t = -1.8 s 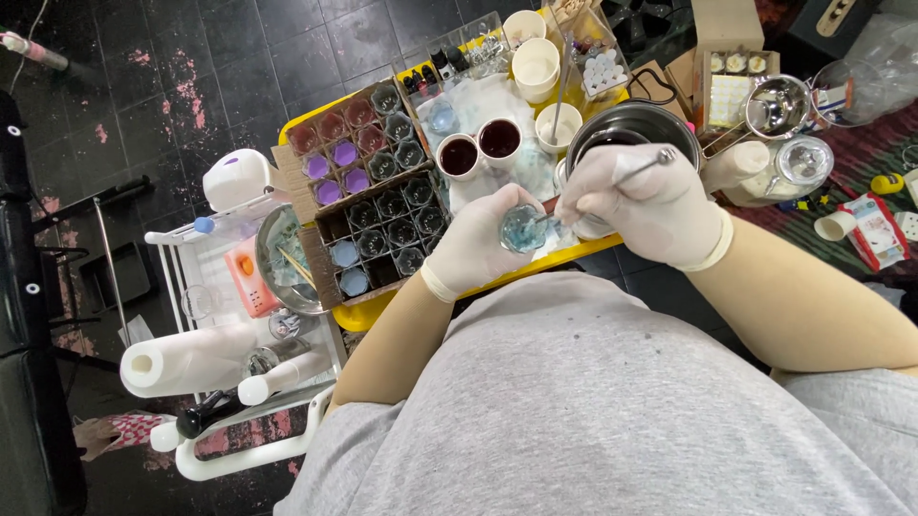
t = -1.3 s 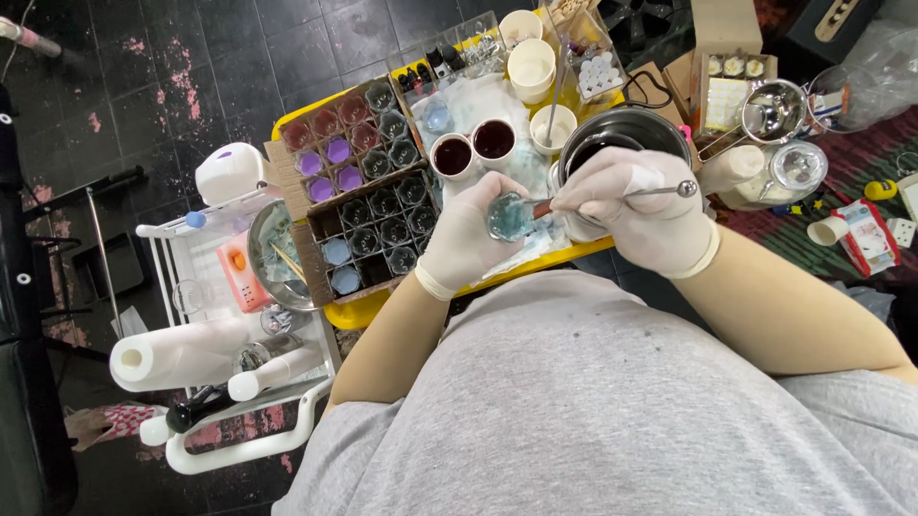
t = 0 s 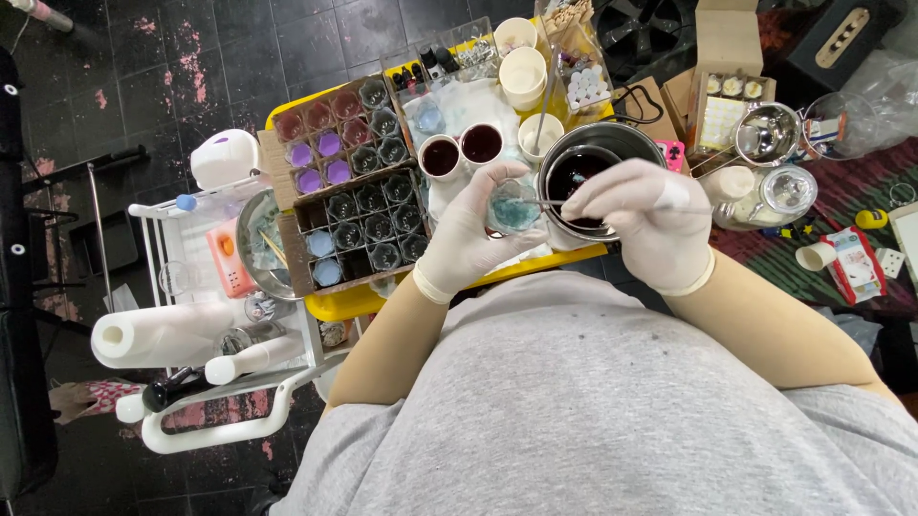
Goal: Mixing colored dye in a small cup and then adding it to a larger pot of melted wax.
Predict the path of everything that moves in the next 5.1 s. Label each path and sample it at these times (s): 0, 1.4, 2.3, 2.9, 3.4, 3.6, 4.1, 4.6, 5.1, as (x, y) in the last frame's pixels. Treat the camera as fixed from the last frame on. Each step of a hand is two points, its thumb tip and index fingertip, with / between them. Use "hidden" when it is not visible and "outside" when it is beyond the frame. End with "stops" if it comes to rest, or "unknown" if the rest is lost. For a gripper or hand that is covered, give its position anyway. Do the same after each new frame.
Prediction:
small faceted glass cup: (514, 205) (486, 207) (479, 203) (479, 207) (482, 212) stops
long metal stirring spoon with ball end: (602, 205) (584, 253) (576, 251) (567, 260) (568, 246) (572, 258) (568, 260) (586, 244) (582, 244)
left hand: (545, 240)/(527, 172) (504, 225)/(494, 176) (511, 206)/(474, 177) (520, 216)/(491, 181) (522, 218)/(490, 186) (524, 221)/(493, 189) (515, 220)/(489, 189) stops
right hand: (607, 217)/(596, 211) (563, 256)/(558, 252) (552, 250)/(548, 248) (536, 273)/(536, 258) (540, 247)/(540, 243) (539, 258)/(537, 255) (540, 265)/(535, 262) (553, 258)/(548, 243) (554, 250)/(551, 242)

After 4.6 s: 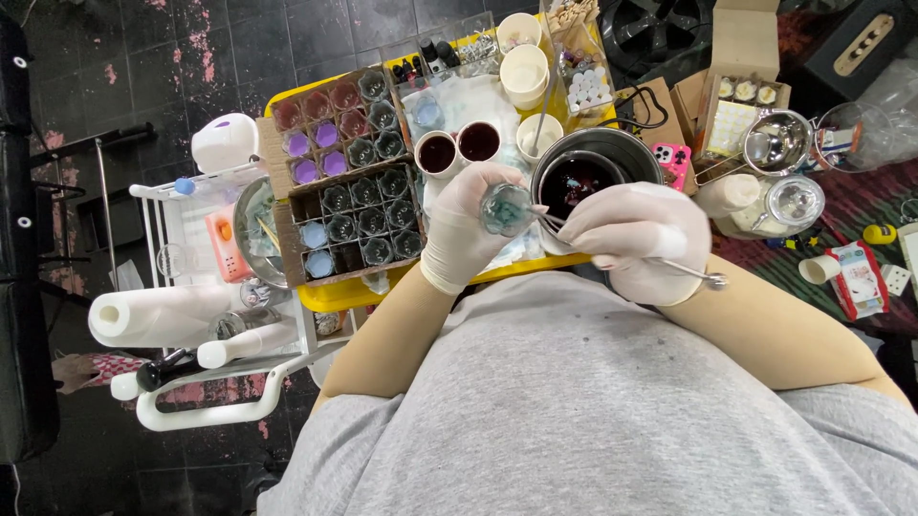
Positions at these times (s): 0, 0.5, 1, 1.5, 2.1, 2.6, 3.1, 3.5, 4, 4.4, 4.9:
small faceted glass cup: (505, 209) (508, 210) (509, 211) (509, 197) (514, 181) (525, 179) (535, 192) (539, 203) (533, 203) (511, 198) (496, 194)
long metal stirring spoon with ball end: (620, 245) (615, 244) (608, 236) (613, 215) (598, 262) (620, 231) (640, 208) (627, 228) (637, 204) (629, 194) (637, 166)
left hand: (540, 214)/(516, 178) (537, 219)/(521, 180) (536, 218)/(523, 182) (532, 215)/(520, 170) (523, 208)/(526, 155) (526, 204)/(533, 150) (534, 213)/(534, 172) (532, 231)/(526, 193) (528, 227)/(514, 183) (521, 220)/(501, 177) (514, 209)/(478, 182)
right hand: (582, 258)/(581, 242) (583, 249)/(584, 241) (576, 247)/(580, 236) (588, 222)/(589, 210) (592, 253)/(571, 265) (613, 223)/(597, 239) (646, 206)/(636, 206) (619, 227)/(606, 229) (647, 198)/(631, 197) (644, 180)/(611, 193) (655, 145)/(634, 155)

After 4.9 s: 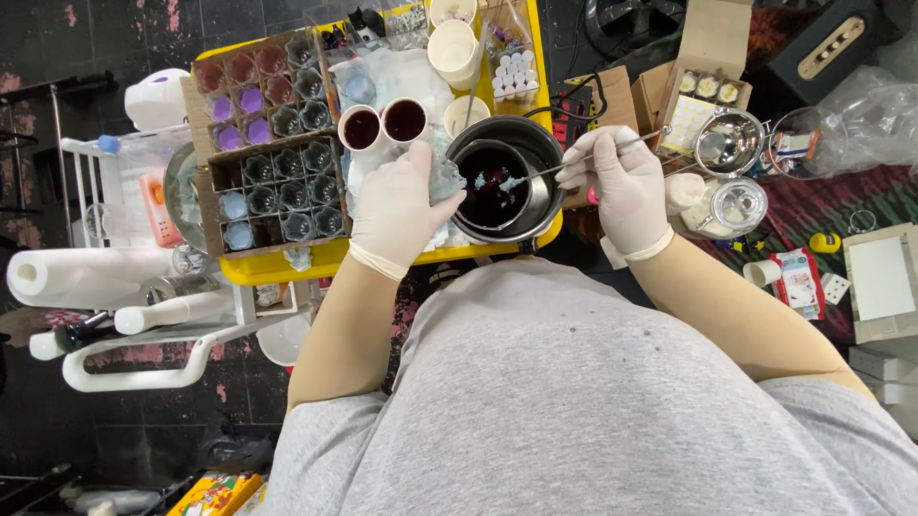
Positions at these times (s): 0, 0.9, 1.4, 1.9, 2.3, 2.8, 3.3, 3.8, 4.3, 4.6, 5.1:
small faceted glass cup: (443, 179) (446, 182) (449, 184) (449, 183) (449, 184) (454, 183) (457, 183) stops
long metal stirring spoon with ball end: (585, 158) (613, 143) (604, 144) (617, 139) (634, 128) (624, 141) (603, 154) (615, 156) (600, 167) (606, 172) (633, 149)
left hand: (461, 196)/(424, 166) (467, 203)/(426, 175) (470, 204)/(428, 179) (471, 204)/(430, 178) (472, 203)/(429, 176) (476, 202)/(437, 169) (478, 201)/(439, 172) stops
right hand: (604, 137)/(583, 147) (618, 128)/(606, 134) (624, 117)/(604, 121) (634, 110)/(620, 113) (664, 94)/(641, 96) (648, 109)/(632, 115) (628, 120)/(610, 124) (627, 145)/(614, 141) (622, 150)/(607, 147) (627, 155)/(611, 151) (657, 130)/(640, 129)

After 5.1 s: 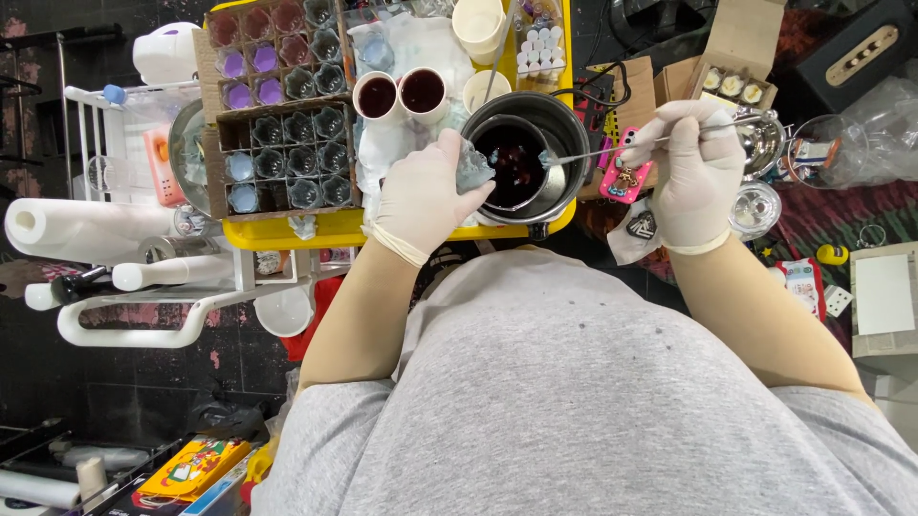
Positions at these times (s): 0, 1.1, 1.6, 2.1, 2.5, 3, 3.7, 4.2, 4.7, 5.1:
small faceted glass cup: (472, 168) (472, 168) (454, 154) (435, 142) (430, 136) (431, 126) (431, 121) stops
long metal stirring spoon with ball end: (654, 139) (645, 132) (551, 165) (547, 146) (604, 159) (600, 167) (570, 158) (585, 151) (594, 136) (612, 129)
left hand: (490, 189)/(453, 155) (492, 186)/(453, 153) (474, 175)/(441, 136) (460, 163)/(419, 114) (453, 162)/(419, 112) (451, 153)/(423, 99) (449, 147)/(426, 94) (452, 149)/(435, 94) (446, 149)/(440, 88) (447, 147)/(438, 87)
right hand: (682, 120)/(663, 118) (655, 114)/(645, 106) (534, 166)/(527, 155) (533, 134)/(526, 127) (617, 145)/(604, 139) (627, 162)/(616, 155) (593, 150)/(588, 134) (593, 140)/(591, 126) (614, 110)/(608, 105) (633, 107)/(634, 97)

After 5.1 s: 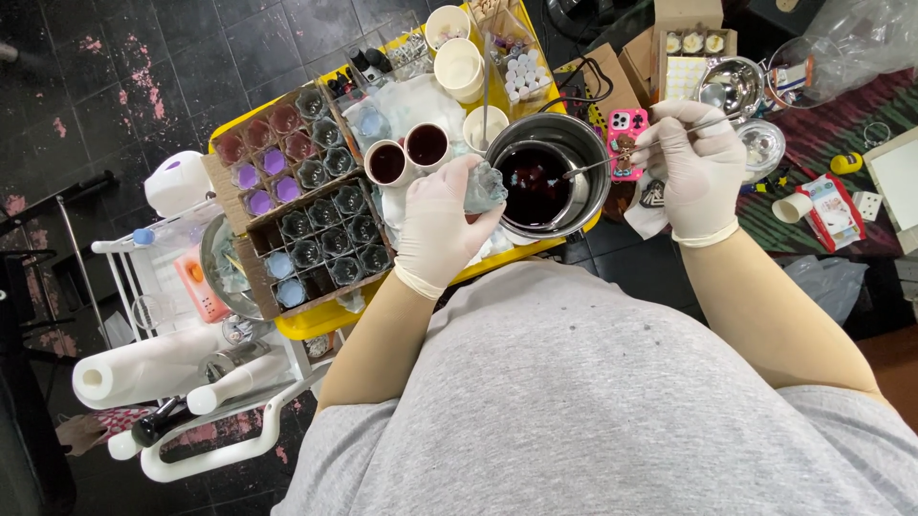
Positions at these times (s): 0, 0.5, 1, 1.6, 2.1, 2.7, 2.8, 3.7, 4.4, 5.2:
small faceted glass cup: (483, 188) (489, 189) (490, 189) (487, 197) (488, 203) (492, 199) (496, 197) (487, 177) (450, 190) (459, 229)
long metal stirring spoon with ball end: (651, 145) (651, 145) (678, 130) (577, 212) (579, 216) (587, 200) (594, 210) (593, 184) (626, 134) (633, 143)
left hand: (500, 208)/(478, 160) (505, 213)/(488, 162) (500, 210)/(491, 161) (499, 204)/(485, 166) (498, 207)/(485, 174) (502, 204)/(489, 171) (509, 197)/(490, 171) (499, 173)/(478, 144) (474, 192)/(438, 170) (477, 242)/(449, 212)
right hand: (667, 121)/(664, 110) (659, 124)/(652, 110) (709, 103)/(702, 97) (576, 233)/(563, 220) (571, 239)/(562, 225) (593, 213)/(579, 205) (604, 216)/(589, 207) (634, 169)/(608, 167) (695, 106)/(667, 104) (658, 115)/(655, 119)

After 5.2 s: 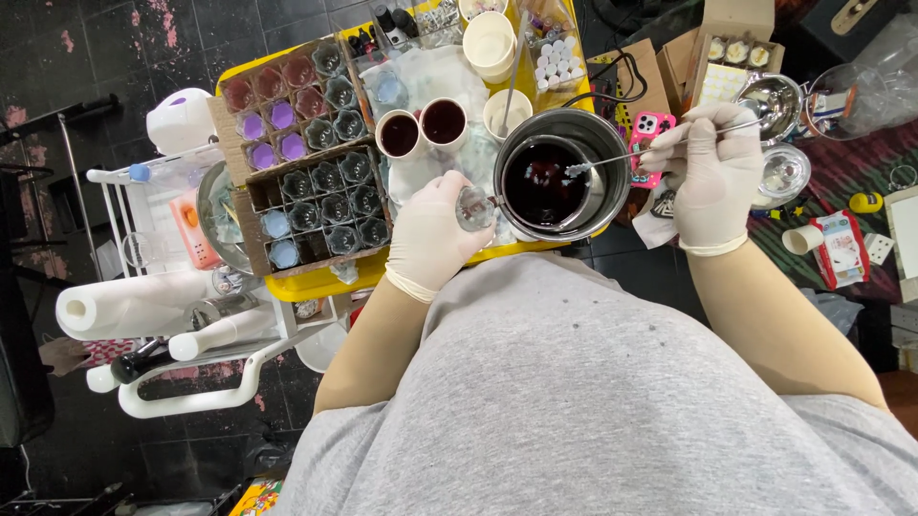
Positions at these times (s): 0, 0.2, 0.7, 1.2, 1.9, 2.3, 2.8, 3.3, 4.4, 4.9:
small faceted glass cup: (475, 209) (475, 210) (475, 208) (479, 202) (479, 201) (477, 199) (495, 188) (529, 199) (532, 228) (526, 220)
long metal stirring spoon with ball end: (667, 145) (677, 143) (717, 127) (665, 145) (658, 147) (688, 132) (722, 123) (653, 221) (597, 168) (624, 150)
left hand: (492, 225)/(468, 191) (492, 227)/(468, 191) (495, 227)/(470, 191) (498, 221)/(471, 189) (498, 220)/(471, 183) (498, 216)/(470, 186) (526, 200)/(503, 167) (564, 229)/(545, 182) (524, 260)/(558, 215) (521, 254)/(547, 212)
right hand: (699, 118)/(695, 122) (712, 112)/(709, 116) (764, 109)/(748, 112) (709, 111)/(698, 110) (707, 113)/(693, 110) (740, 100)/(725, 100) (807, 94)/(766, 106) (677, 238)/(637, 227) (605, 179)/(595, 175) (665, 139)/(638, 155)

